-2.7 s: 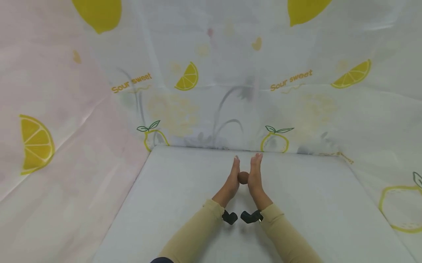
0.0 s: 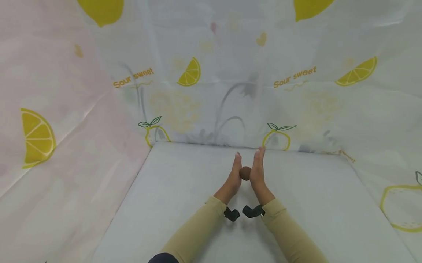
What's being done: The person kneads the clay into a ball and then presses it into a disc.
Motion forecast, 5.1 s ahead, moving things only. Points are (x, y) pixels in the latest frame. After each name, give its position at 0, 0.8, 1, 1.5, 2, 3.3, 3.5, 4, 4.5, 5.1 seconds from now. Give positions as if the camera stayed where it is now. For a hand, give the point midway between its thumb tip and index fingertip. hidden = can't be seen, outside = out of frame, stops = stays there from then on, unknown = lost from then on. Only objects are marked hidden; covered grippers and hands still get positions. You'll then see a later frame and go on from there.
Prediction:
right hand: (258, 150) (248, 154) (252, 151) (260, 152) (248, 158) (246, 158) (248, 156) (257, 150) (252, 158) (253, 151)

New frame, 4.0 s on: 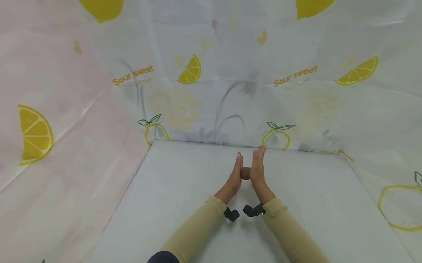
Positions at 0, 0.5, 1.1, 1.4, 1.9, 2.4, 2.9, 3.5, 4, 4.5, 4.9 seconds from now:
right hand: (257, 149) (252, 157) (253, 150) (260, 151) (252, 159) (253, 152) (260, 152) (249, 157) (258, 151) (256, 157) (248, 155)

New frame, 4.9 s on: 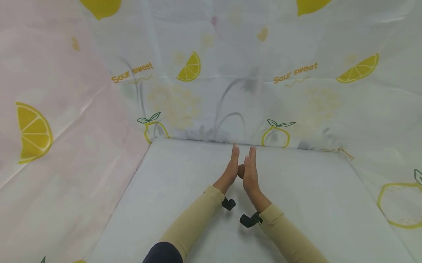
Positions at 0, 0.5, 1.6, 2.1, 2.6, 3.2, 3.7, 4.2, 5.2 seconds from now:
right hand: (248, 152) (256, 148) (252, 148) (254, 153) (248, 153) (257, 148) (250, 158) (252, 149) (248, 155)

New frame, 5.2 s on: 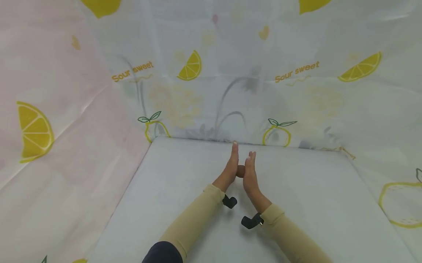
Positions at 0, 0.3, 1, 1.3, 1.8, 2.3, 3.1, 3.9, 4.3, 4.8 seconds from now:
right hand: (249, 155) (250, 150) (257, 151) (252, 154) (253, 145) (258, 146) (250, 148) (256, 151) (249, 152) (257, 143)

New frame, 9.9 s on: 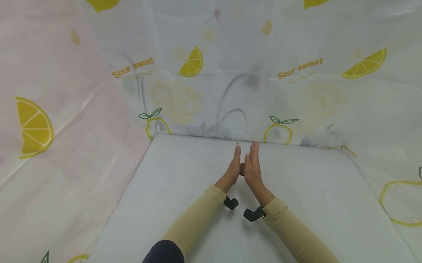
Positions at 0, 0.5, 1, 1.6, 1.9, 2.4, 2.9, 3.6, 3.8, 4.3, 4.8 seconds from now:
brown clay ball: (243, 169) (244, 170) (250, 172) (255, 175) hidden hidden hidden hidden hidden hidden hidden
left hand: (235, 146) (235, 147) (244, 155) (244, 161) (243, 162) (242, 161) (239, 162) (228, 158) (224, 156) (219, 153) (212, 153)
right hand: (249, 148) (250, 149) (257, 152) (260, 156) (257, 161) (249, 164) (248, 163) (248, 161) stops

